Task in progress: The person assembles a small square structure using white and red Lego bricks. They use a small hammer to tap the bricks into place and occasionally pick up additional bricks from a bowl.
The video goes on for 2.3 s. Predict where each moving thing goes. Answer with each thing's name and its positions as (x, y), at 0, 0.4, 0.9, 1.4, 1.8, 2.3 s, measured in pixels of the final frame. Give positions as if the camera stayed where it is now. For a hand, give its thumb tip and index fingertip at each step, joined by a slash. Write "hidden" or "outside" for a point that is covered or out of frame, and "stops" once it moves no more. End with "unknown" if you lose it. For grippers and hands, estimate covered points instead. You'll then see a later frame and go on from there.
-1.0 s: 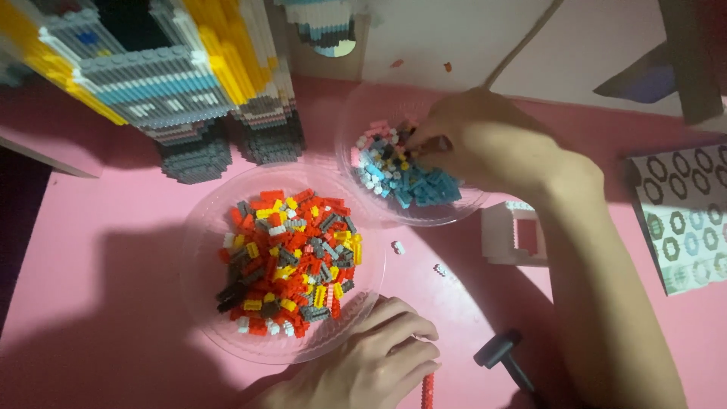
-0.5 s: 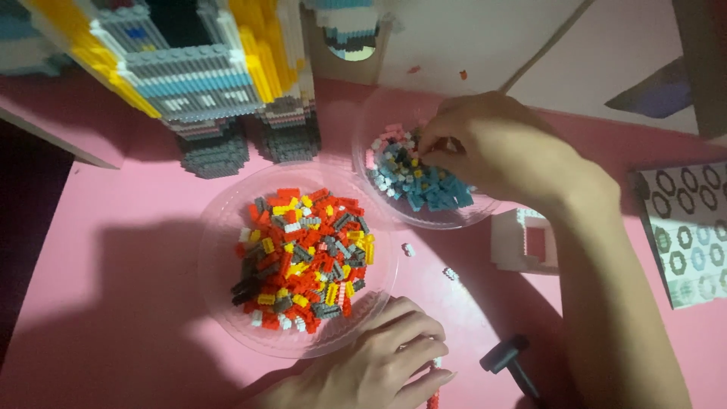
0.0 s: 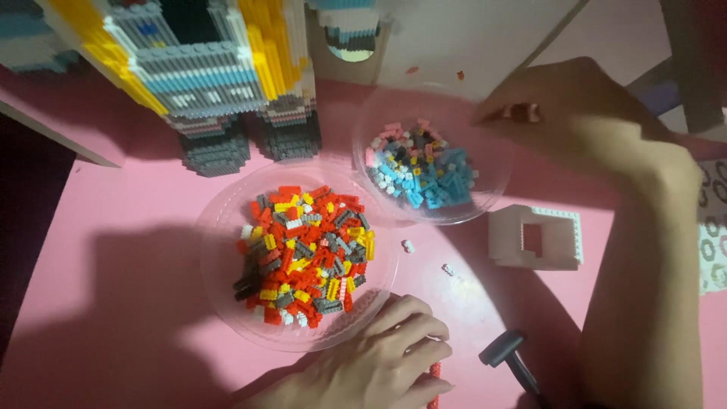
left hand: (447, 377)/(436, 358) (443, 371)/(431, 363) (438, 376)/(432, 364) (430, 369)/(426, 370) (425, 369)/(427, 369) (423, 368)/(426, 372)
right hand: (486, 129)/(479, 121) (416, 162)/(407, 164) (406, 156)/(410, 158) (334, 276)/(333, 257) (325, 271)/(339, 263) (351, 265)/(342, 255)

